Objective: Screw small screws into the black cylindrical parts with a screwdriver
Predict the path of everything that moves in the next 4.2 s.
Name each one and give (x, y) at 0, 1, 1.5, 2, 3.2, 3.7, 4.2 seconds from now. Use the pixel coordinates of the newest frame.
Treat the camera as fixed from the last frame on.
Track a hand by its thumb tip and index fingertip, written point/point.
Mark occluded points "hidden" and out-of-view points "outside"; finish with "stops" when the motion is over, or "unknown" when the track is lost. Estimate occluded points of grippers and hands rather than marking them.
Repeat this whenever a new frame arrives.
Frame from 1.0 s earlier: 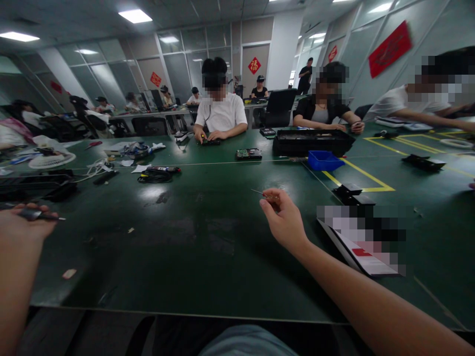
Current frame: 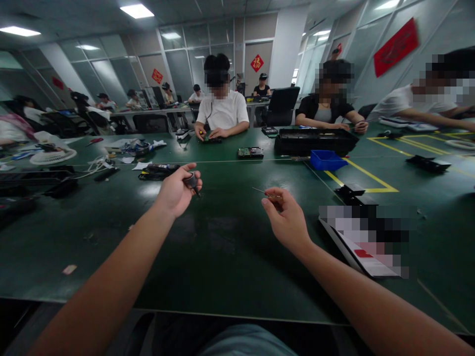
small red-handled screwdriver: (267, 195) (262, 201) (261, 202) (261, 201) (259, 205) stops
black cylindrical connector: (191, 182) (232, 205) stops
left hand: (192, 175)/(194, 166) (237, 211)/(241, 198) (239, 212)/(243, 200) stops
right hand: (263, 200)/(264, 194) (269, 197)/(264, 194) (266, 199)/(262, 195) (266, 197)/(263, 196) (258, 206)/(255, 203) stops

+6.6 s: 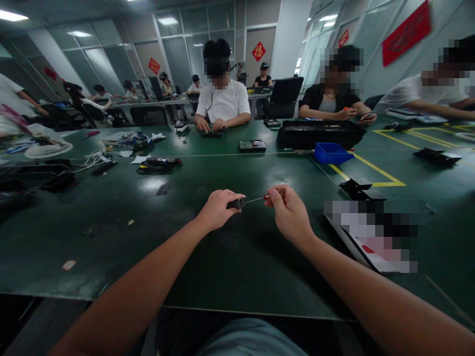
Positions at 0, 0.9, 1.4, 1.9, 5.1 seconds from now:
black cylindrical connector: (235, 204) (228, 198) (239, 208) (191, 182) hidden
small metal connector insert: (243, 203) (244, 208) (244, 211) (199, 171) hidden
left hand: (239, 210)/(245, 198) (240, 198)/(238, 199) (245, 211)/(245, 210) (197, 168)/(199, 173) unknown

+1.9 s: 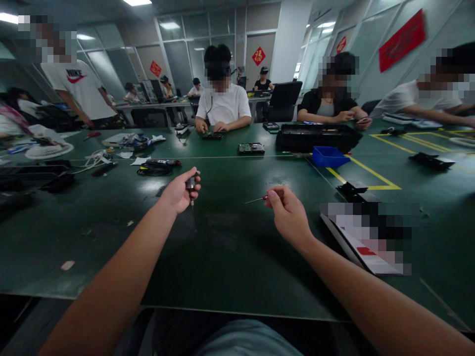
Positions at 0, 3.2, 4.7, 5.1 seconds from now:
right hand: (270, 190)/(266, 195) (263, 196)/(260, 200) (263, 196)/(259, 201) (271, 193)/(266, 193)

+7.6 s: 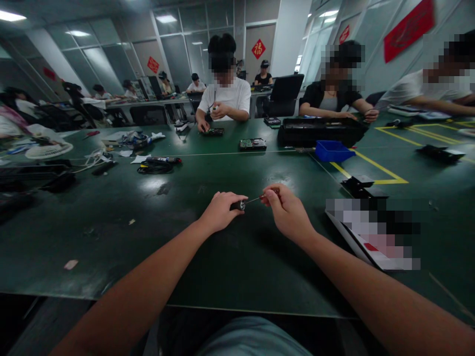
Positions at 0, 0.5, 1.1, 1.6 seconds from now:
black cylindrical connector: (237, 206) (238, 203) (231, 198) (249, 208)
small metal connector insert: (243, 206) (252, 208) (252, 208) (257, 209)
left hand: (243, 211)/(248, 199) (243, 209)/(247, 198) (241, 199)/(237, 197) (256, 211)/(256, 207)
right hand: (267, 190)/(263, 193) (271, 188)/(268, 193) (273, 187)/(271, 188) (274, 187)/(271, 188)

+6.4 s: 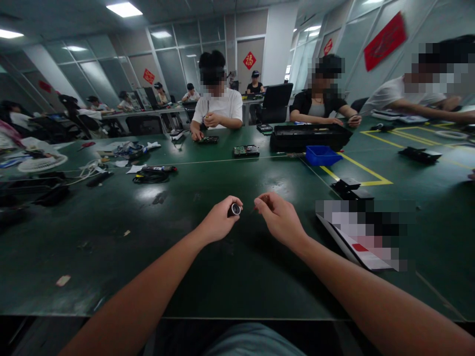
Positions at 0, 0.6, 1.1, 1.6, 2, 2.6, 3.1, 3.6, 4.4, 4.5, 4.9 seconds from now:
left hand: (238, 218)/(243, 207) (238, 213)/(242, 201) (238, 213)/(241, 199) (238, 214)/(242, 201) (239, 214)/(242, 201) (238, 214)/(242, 200) (240, 212)/(245, 199) (240, 213)/(245, 200) (239, 215)/(245, 201) (238, 215)/(244, 201) (235, 208)/(236, 196)
right hand: (257, 199)/(257, 205) (265, 192)/(262, 193) (265, 192)/(262, 193) (257, 198)/(267, 211) (258, 205)/(256, 201) (260, 200)/(254, 201) (270, 188)/(264, 195) (270, 189)/(266, 195) (261, 197)/(259, 201) stops

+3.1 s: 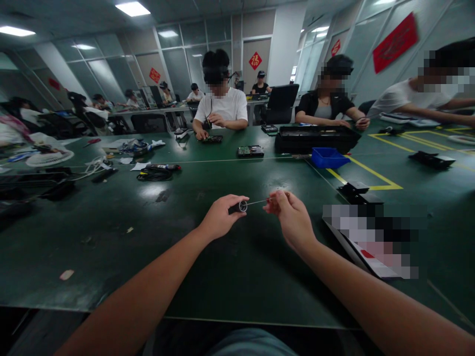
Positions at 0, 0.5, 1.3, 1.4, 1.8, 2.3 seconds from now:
left hand: (244, 212)/(249, 199) (243, 214)/(248, 200) (242, 216)/(248, 202) (242, 215)/(248, 202) (238, 208)/(240, 196) (245, 215)/(250, 211)
right hand: (276, 189)/(269, 196) (275, 190)/(271, 196) (266, 198)/(264, 202) stops

